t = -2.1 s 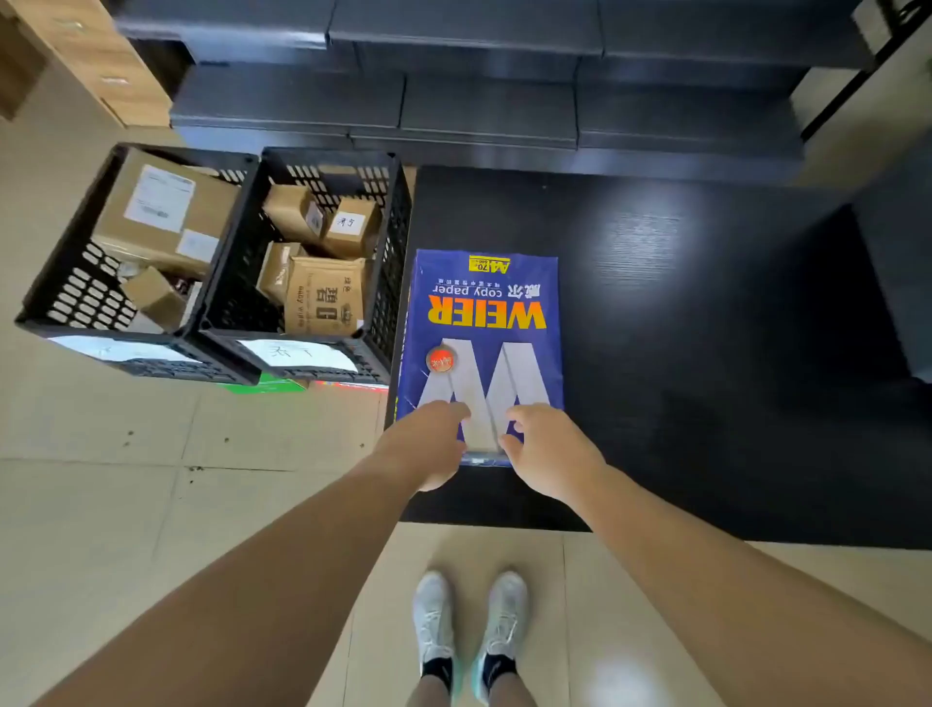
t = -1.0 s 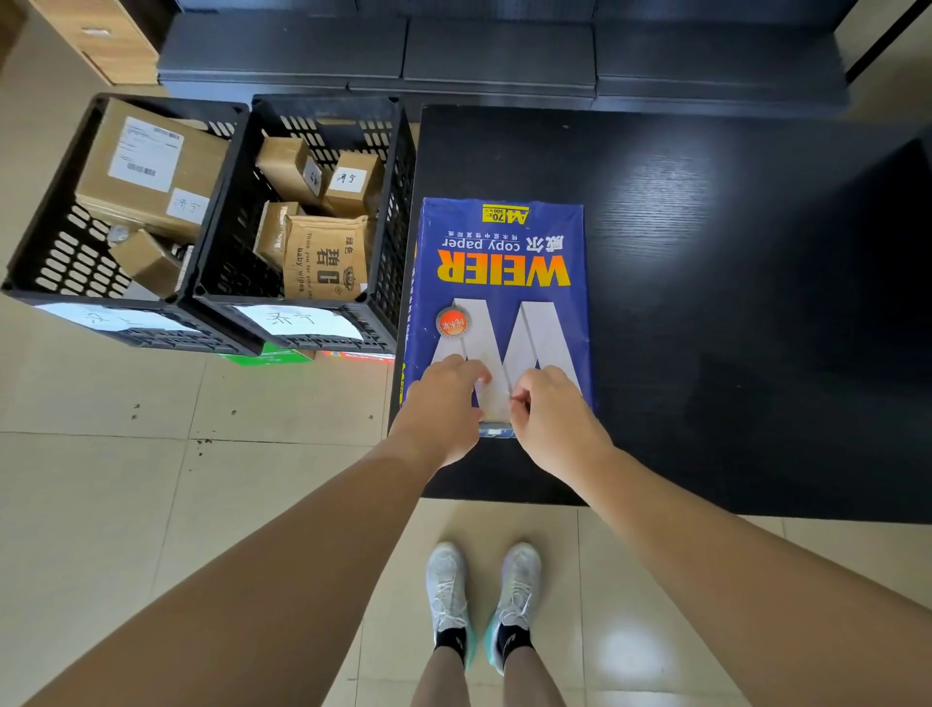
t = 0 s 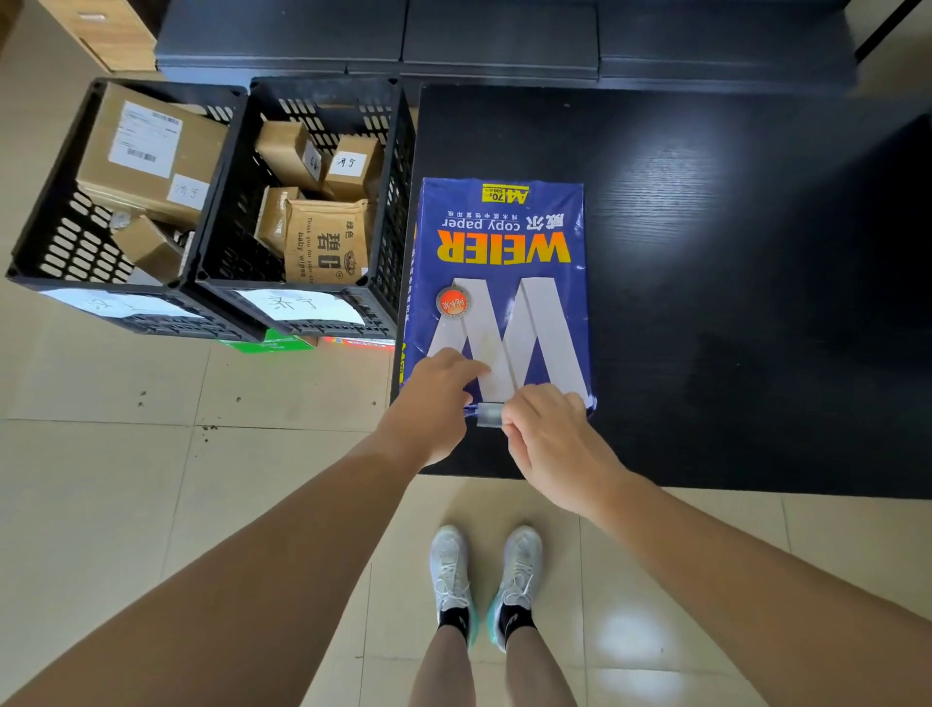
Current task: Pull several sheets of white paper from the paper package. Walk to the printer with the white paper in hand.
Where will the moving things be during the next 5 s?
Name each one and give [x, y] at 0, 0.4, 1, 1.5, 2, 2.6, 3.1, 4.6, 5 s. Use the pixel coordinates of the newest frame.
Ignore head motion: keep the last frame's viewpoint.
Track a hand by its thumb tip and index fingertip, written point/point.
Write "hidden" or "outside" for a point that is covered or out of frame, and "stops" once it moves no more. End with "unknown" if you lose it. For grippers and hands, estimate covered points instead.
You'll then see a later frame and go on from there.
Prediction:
stack of white paper sheets: hidden hidden hidden hidden [532, 402] [531, 402] [526, 402] [504, 455] [505, 472]
left hand: [457, 394]/[485, 367] [498, 456]/[491, 451] [487, 435]/[472, 433] [483, 421]/[485, 430] [465, 422]/[476, 407] [462, 427]/[476, 411] [461, 424]/[478, 406] [432, 441]/[426, 466] [453, 490]/[452, 496]
right hand: [517, 423]/[517, 429] [512, 448]/[512, 456] [505, 446]/[517, 443] [543, 428]/[543, 436] [595, 416]/[579, 420] [589, 414]/[578, 435] [591, 398]/[584, 403] [564, 446]/[556, 454] [567, 492]/[557, 486]

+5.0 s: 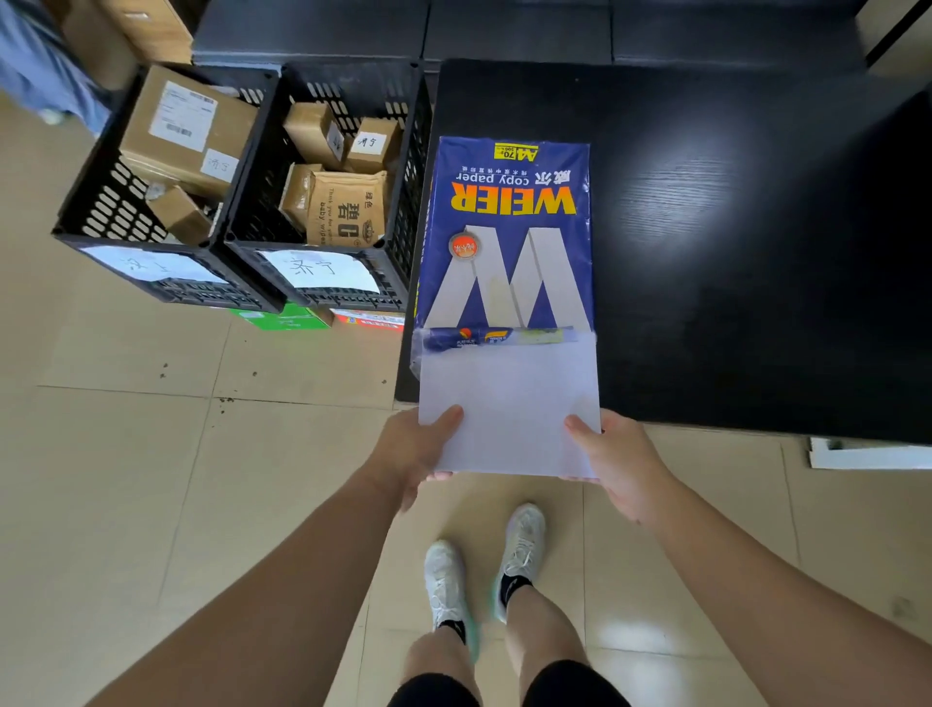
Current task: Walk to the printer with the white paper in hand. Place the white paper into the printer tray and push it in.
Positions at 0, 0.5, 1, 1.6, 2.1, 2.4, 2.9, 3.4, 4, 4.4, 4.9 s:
stack of white paper sheets: [508, 401] [496, 510] outside hidden hidden hidden outside outside outside outside outside
left hand: [459, 410]/[458, 420] [432, 589]/[432, 581] outside unknown
right hand: [566, 419]/[557, 416] [571, 600]/[558, 598] outside unknown

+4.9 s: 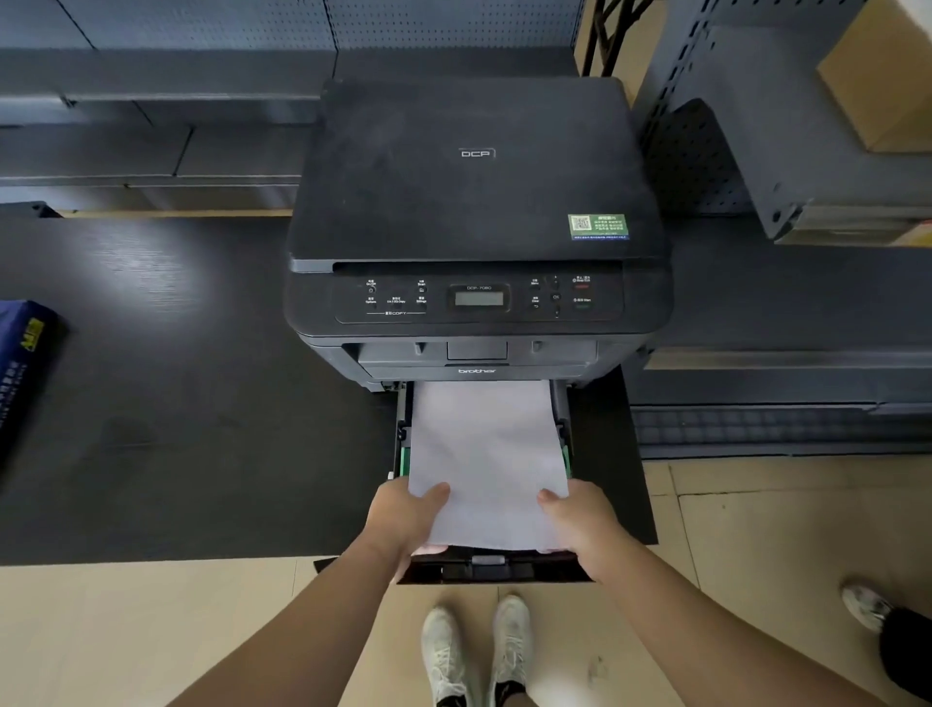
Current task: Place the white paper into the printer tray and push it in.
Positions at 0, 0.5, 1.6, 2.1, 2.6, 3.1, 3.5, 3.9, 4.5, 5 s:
left hand: [445, 486]/[445, 487] [435, 491]/[437, 490] [406, 502]/[396, 491] [400, 497]/[399, 494] [395, 500]/[402, 503] [398, 499]/[406, 497] [394, 500]/[405, 506] [395, 498]/[404, 499] [397, 498]/[404, 498] [401, 485]/[396, 488]
right hand: [541, 491]/[540, 499] [545, 491]/[540, 491] [570, 492]/[574, 490] [567, 495]/[576, 500] [571, 500]/[575, 509] [567, 497]/[570, 507] [567, 494]/[568, 503] [566, 494]/[568, 503] [565, 495]/[570, 504] [568, 489]/[579, 494]

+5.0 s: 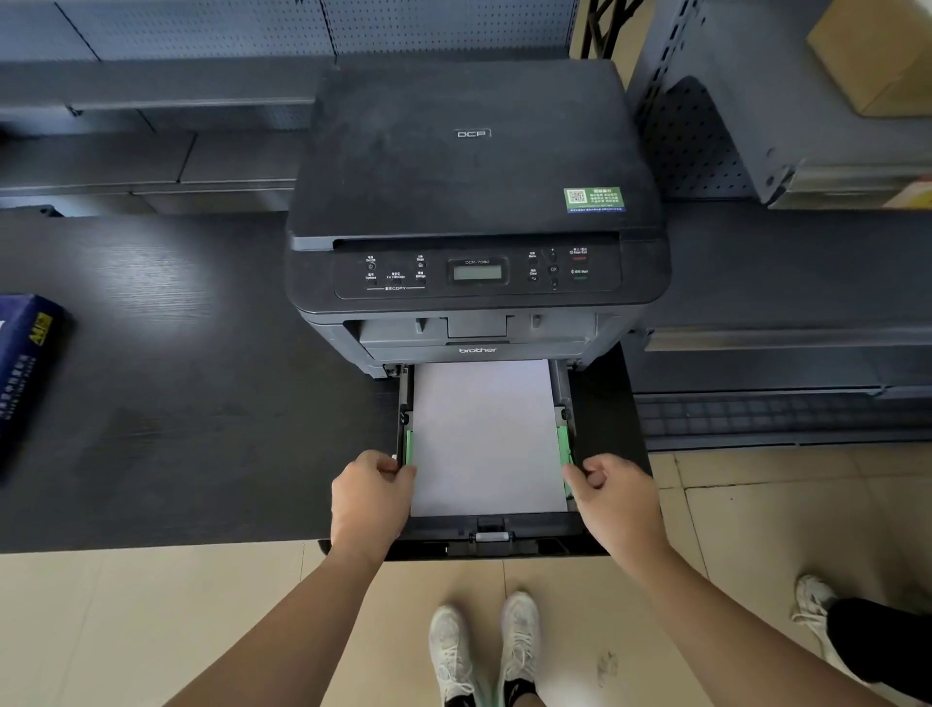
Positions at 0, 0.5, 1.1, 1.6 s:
stack of white paper sheets: [485, 437] [485, 437] [486, 417] [481, 373]
black printer paper tray: [486, 465] [486, 465] [487, 441] [483, 388]
left hand: [404, 463]/[399, 467] [385, 585]/[328, 522] [376, 517]/[343, 491] [384, 406]/[371, 407]
right hand: [571, 466]/[582, 472] [609, 581]/[648, 514] [599, 518]/[609, 489] [584, 404]/[583, 401]

